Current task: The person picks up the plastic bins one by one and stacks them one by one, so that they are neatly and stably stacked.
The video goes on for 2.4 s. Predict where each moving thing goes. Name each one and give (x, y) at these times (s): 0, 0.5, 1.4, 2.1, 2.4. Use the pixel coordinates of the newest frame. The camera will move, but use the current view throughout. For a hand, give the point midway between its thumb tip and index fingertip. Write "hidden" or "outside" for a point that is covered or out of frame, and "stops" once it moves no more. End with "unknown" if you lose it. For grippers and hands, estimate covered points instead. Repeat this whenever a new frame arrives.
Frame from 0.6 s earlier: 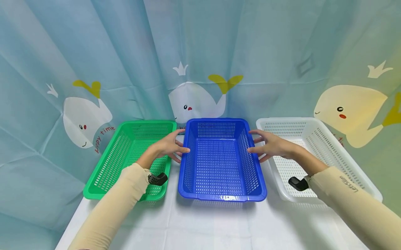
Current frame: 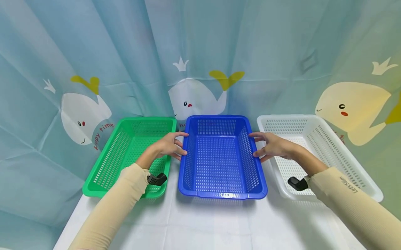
blue plastic basket: (220, 158) (220, 158) (223, 147) (223, 142) (222, 142)
left hand: (196, 144) (195, 145) (194, 133) (190, 127) (190, 128)
right hand: (259, 146) (259, 146) (267, 134) (271, 127) (270, 127)

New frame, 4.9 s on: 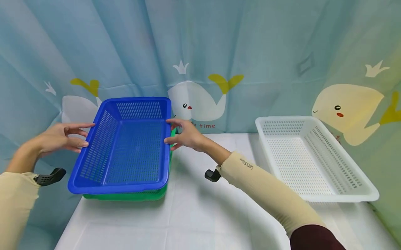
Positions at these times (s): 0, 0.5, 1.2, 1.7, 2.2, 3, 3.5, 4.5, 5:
blue plastic basket: (129, 146) (131, 152) (134, 156) (134, 157) (134, 158) stops
left hand: (98, 135) (105, 141) (108, 145) (110, 146) (110, 146) (110, 146) (110, 142) (110, 144) (111, 149)
right hand: (173, 131) (172, 137) (174, 142) (174, 144) (174, 145) (173, 146) (174, 142) (175, 144) (174, 149)

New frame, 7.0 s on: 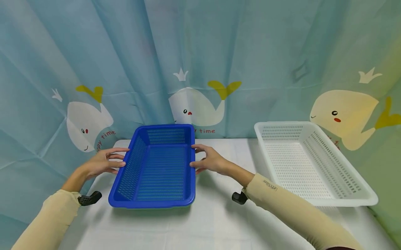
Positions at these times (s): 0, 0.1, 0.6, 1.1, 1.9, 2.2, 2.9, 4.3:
blue plastic basket: (159, 167) (163, 167) (179, 166) (197, 166) (210, 166) stops
green plastic basket: (159, 169) (163, 169) (179, 168) (197, 168) (210, 168) stops
left hand: (135, 157) (138, 157) (155, 157) (172, 156) (184, 154) (184, 154) (184, 136) (255, 128)
right hand: (199, 156) (202, 156) (220, 156) (237, 155) (250, 156) (250, 156) (258, 132) (329, 121)

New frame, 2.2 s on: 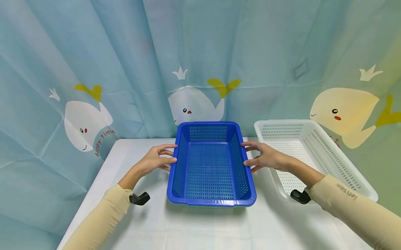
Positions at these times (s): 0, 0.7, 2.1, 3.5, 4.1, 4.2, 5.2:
left hand: (184, 153) (184, 135) (255, 127) (285, 144) (279, 150) stops
right hand: (250, 154) (258, 131) (329, 120) (345, 140) (344, 146) stops

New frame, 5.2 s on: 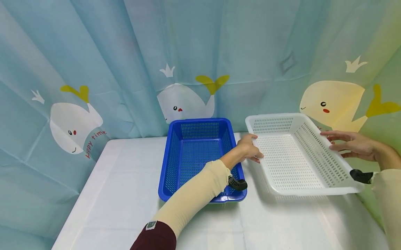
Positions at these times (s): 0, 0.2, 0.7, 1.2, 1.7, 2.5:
white plastic basket: (296, 154) (296, 155) (295, 150) (298, 142) (301, 132) (289, 125)
left hand: (269, 147) (269, 147) (269, 142) (269, 135) (270, 128) (251, 119)
right hand: (331, 141) (331, 141) (336, 136) (343, 127) (351, 117) (345, 110)

